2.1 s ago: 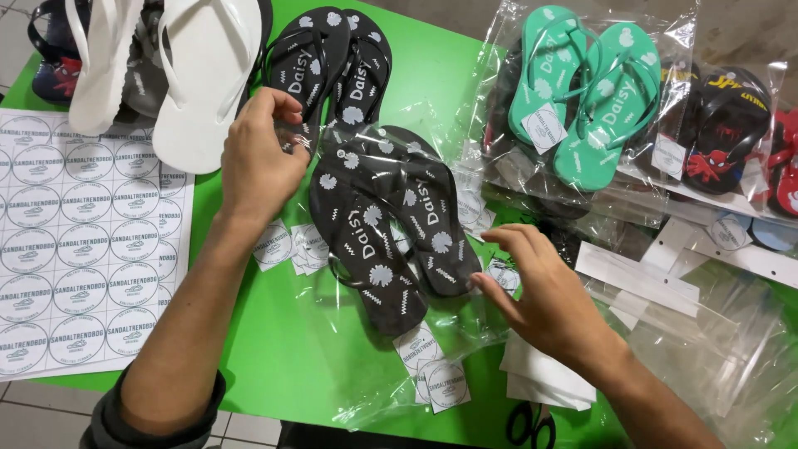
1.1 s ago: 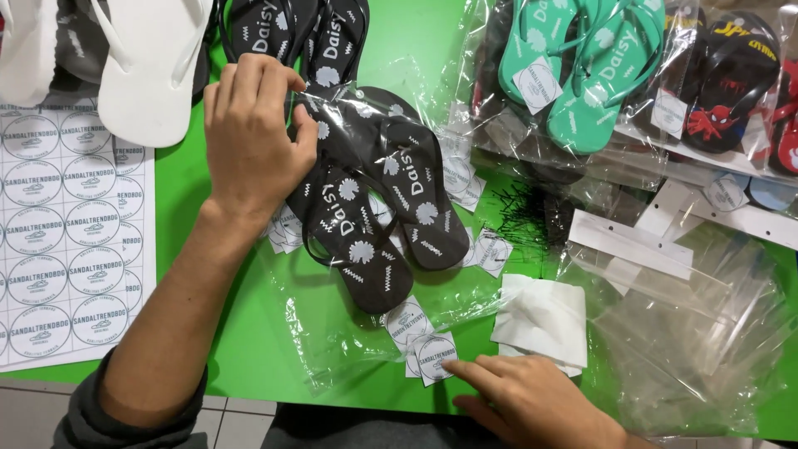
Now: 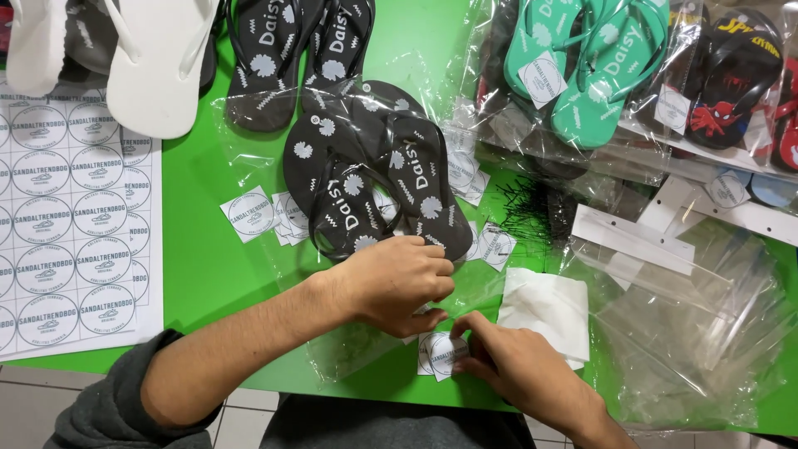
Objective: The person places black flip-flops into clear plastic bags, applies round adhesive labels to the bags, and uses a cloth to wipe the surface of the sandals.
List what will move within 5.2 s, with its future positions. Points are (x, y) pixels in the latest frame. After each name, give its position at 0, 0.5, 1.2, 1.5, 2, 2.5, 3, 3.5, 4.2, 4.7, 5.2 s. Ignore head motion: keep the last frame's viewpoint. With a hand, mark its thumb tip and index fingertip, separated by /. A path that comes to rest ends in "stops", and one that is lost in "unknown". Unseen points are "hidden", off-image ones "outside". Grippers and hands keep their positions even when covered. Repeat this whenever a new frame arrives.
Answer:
square white logo label: (448, 354) (450, 348) (472, 357) (506, 336) (500, 360) (499, 357) (494, 356) (483, 358) (443, 323) (421, 314) (403, 291)
left hand: (443, 318)/(426, 298) (442, 301)/(428, 297) (436, 300)/(425, 297) (441, 306)/(424, 299) (441, 343)/(456, 349) (424, 338)/(402, 320) (418, 322)/(400, 322) (432, 323)/(421, 315) (461, 326)/(447, 317) (305, 69)/(300, 111) (324, 84)/(311, 117)
right hand: (459, 366)/(461, 339) (455, 361)/(453, 331) (475, 371)/(484, 357) (512, 356)/(515, 292) (506, 367)/(509, 365) (503, 366)/(481, 352) (499, 362)/(503, 363) (493, 367)/(500, 366) (459, 339)/(461, 333) (436, 328)/(436, 259) (420, 305)/(434, 298)

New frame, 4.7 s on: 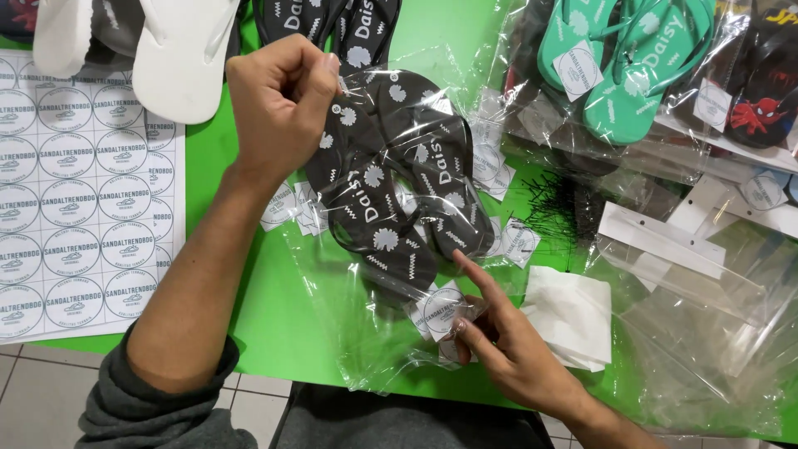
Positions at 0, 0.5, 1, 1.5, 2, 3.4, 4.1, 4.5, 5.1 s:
pair of black Daisy flip-flops: (397, 178) (400, 179) (400, 180) (403, 179) (401, 180) (417, 188) stops
square white logo label: (441, 311) (422, 286) (409, 274) (411, 261) (409, 261) (417, 267) stops
left hand: (335, 55)/(328, 99) (351, 72)/(335, 105) (361, 88)/(347, 116) (364, 92)/(345, 119) (366, 97)/(349, 121) (426, 165)/(403, 179) (405, 411)/(386, 369) (381, 389)/(371, 388) (362, 381)/(358, 359)
right hand: (457, 326)/(459, 255) (440, 301)/(455, 294) (430, 319)/(416, 269) (438, 328)/(421, 272) (424, 320)/(413, 283) (595, 312)/(554, 296) (574, 304)/(575, 297) (570, 294)/(556, 283) (556, 268)/(548, 263)

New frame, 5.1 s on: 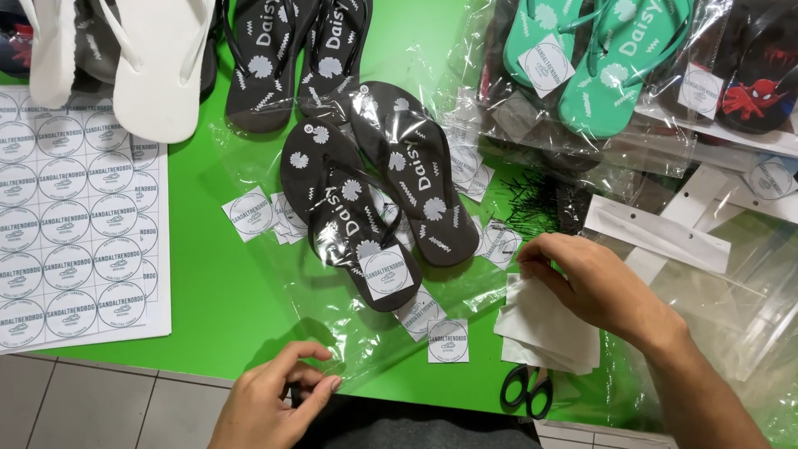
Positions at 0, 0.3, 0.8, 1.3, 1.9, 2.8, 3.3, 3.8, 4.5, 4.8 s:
left hand: (336, 384)/(333, 362) (331, 386)/(324, 356) (332, 385)/(316, 357) (330, 376)/(314, 350) (328, 371)/(310, 343) (420, 399)/(425, 352) (391, 398)/(391, 355) (336, 406)/(331, 398) (275, 334)/(277, 317) (284, 334)/(282, 303)
right hand: (531, 268)/(524, 263) (525, 271)/(520, 261) (524, 271)/(515, 245) (518, 279)/(516, 244) (515, 278)/(522, 254) (503, 339)/(494, 310) (485, 346)/(465, 293) (497, 324)/(490, 289) (467, 224)/(469, 184) (455, 205)/(461, 170)

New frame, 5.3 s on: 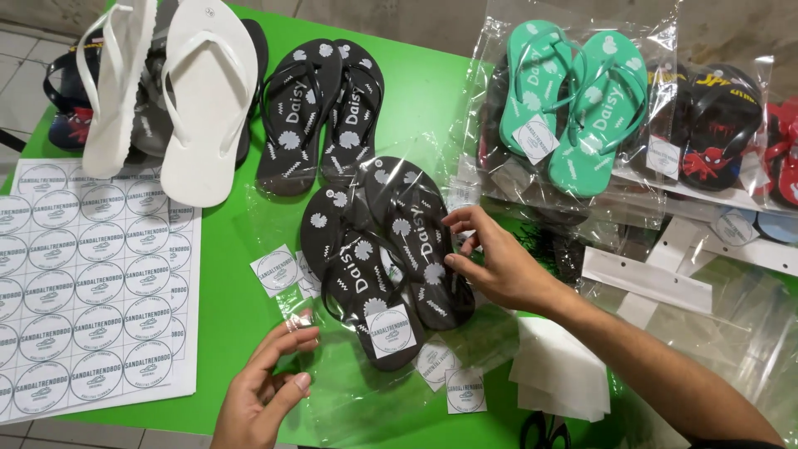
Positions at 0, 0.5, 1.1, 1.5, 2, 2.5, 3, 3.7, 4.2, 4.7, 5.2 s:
pair of black Daisy flip-flops: (387, 258) (371, 259) (384, 160) (397, 83) (416, 93) (411, 95) (416, 98) (420, 92) (414, 96) (406, 100) (409, 104)
clear plastic bag: (380, 284) (373, 276) (379, 167) (398, 87) (414, 95) (403, 104) (404, 104) (420, 98) (414, 102) (396, 111) (398, 115)
square white logo label: (389, 331) (378, 331) (376, 232) (360, 144) (390, 142) (394, 143) (400, 147) hidden hidden hidden hidden
black Daisy flip-flop: (297, 116) (297, 116) (297, 116) (297, 116) (297, 116) (297, 116) (301, 101) (293, 89) (224, 34) (187, 3) (359, 152)
black Daisy flip-flop: (353, 110) (353, 110) (353, 110) (353, 110) (353, 110) (353, 110) (347, 119) (350, 106) (307, 44) (289, 29) (409, 162)
left hand: (306, 379)/(314, 336) (320, 358)/(311, 292) (324, 215)/(299, 147) (362, 106)/(353, 37) (378, 106)/(382, 51) (307, 87)/(319, 61) (314, 123)/(323, 109) (333, 100)/(329, 91) (281, 57)/(270, 44) (252, 42)/(241, 26) (381, 163)/(370, 150)
right hand: (448, 257)/(446, 228) (451, 263)/(428, 237) (456, 194)/(448, 151) (408, 136)/(432, 92) (431, 138)/(448, 114) (414, 163)/(390, 103) (417, 179)/(403, 116) (419, 178)/(408, 117) (418, 176)/(399, 112) (388, 168)/(371, 134) (480, 197)/(464, 146)

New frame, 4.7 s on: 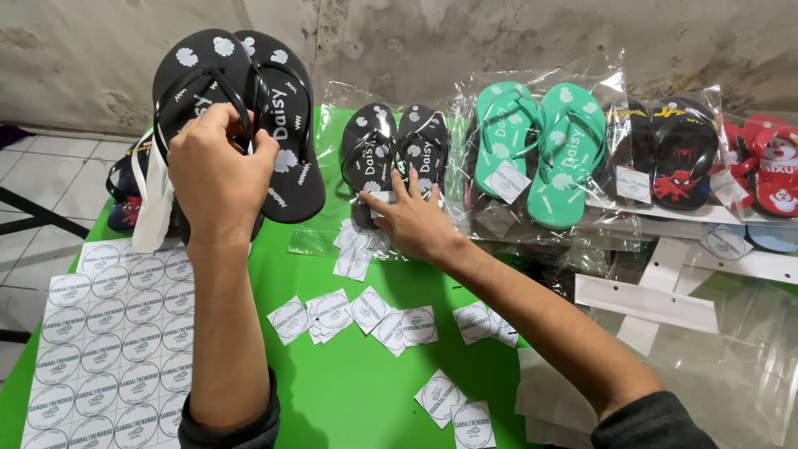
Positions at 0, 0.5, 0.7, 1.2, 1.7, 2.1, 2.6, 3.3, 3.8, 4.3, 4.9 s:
black Daisy flip-flop: (203, 125) (321, 211) (337, 309) (390, 339) (387, 340) (370, 348) (364, 350) (357, 336) stops
black Daisy flip-flop: (282, 125) (384, 214) (400, 311) (440, 337) (438, 334) (426, 332) stops
thin black tag fastener: hidden hidden hidden hidden hidden hidden hidden (488, 275) (552, 252) (456, 321) (439, 325)
left hand: (256, 136)/(247, 126) (360, 217)/(351, 208) (379, 308)/(368, 305) (427, 352)/(410, 345) (392, 309)/(440, 297) (363, 303)/(405, 282) (355, 320)/(397, 287) (352, 297)/(375, 297) (379, 302)/(390, 307) (368, 289)/(365, 306) (375, 292)/(364, 309)
right hand: (378, 219)/(362, 192) (452, 237)/(432, 195) (504, 302)/(482, 272) (518, 307)/(509, 300) (487, 294)/(469, 282) (477, 291)/(462, 280) (465, 290)/(472, 288) (506, 280)/(507, 286) (556, 252)/(553, 255) (473, 322)/(455, 325) (438, 330)/(430, 285)

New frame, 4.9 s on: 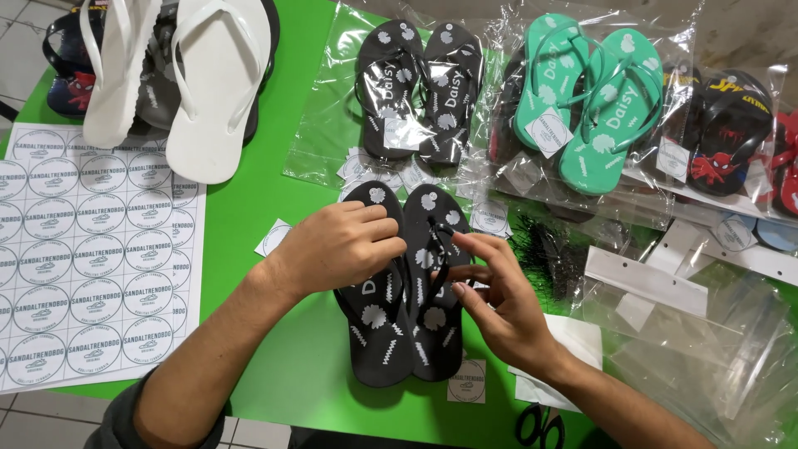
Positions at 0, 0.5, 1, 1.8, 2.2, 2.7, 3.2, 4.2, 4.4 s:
black Daisy flip-flop: (374, 284) (380, 295) (396, 292) (405, 280) (409, 276) (408, 277) (407, 277) (409, 276) (412, 273)
black Daisy flip-flop: (435, 282) (460, 289) (459, 296) (476, 278) (471, 285) stops
thin black tag fastener: (459, 282) (474, 288) (490, 282) (494, 279) (484, 287) (496, 288) (477, 288) (464, 291) (476, 287)
left hand: (390, 236)/(376, 254) (406, 261)/(396, 262) (403, 247)/(409, 259) (423, 261)/(402, 269) (429, 259)/(412, 266) (431, 269)/(404, 283) (432, 277)/(412, 287) (425, 287)/(413, 289) (417, 285)/(406, 285)
right hand: (456, 287)/(455, 237) (477, 296)/(492, 245) (498, 279)/(492, 252) (489, 280)/(517, 244) (477, 291)/(499, 252) (510, 280)/(500, 291) (480, 301)/(492, 309) (467, 299)/(481, 299) (482, 294)/(488, 294)

